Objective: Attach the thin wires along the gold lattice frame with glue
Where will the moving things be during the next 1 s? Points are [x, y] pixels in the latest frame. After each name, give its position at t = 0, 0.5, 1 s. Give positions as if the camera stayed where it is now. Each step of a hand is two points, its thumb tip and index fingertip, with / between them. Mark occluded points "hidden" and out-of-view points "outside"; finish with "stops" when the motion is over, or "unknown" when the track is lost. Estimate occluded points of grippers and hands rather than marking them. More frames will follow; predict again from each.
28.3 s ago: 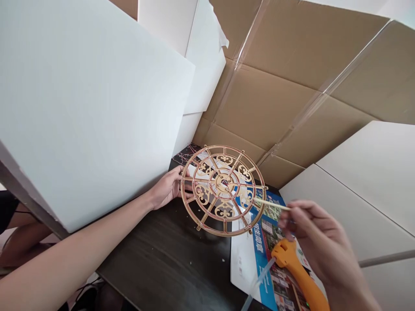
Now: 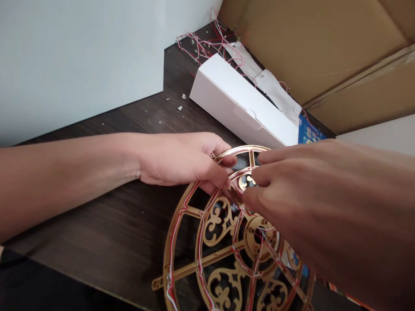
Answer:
round gold lattice frame: [255, 238] [266, 245] [265, 247]
left hand: [239, 195]/[240, 192] [240, 196]/[243, 182] [240, 194]/[245, 186]

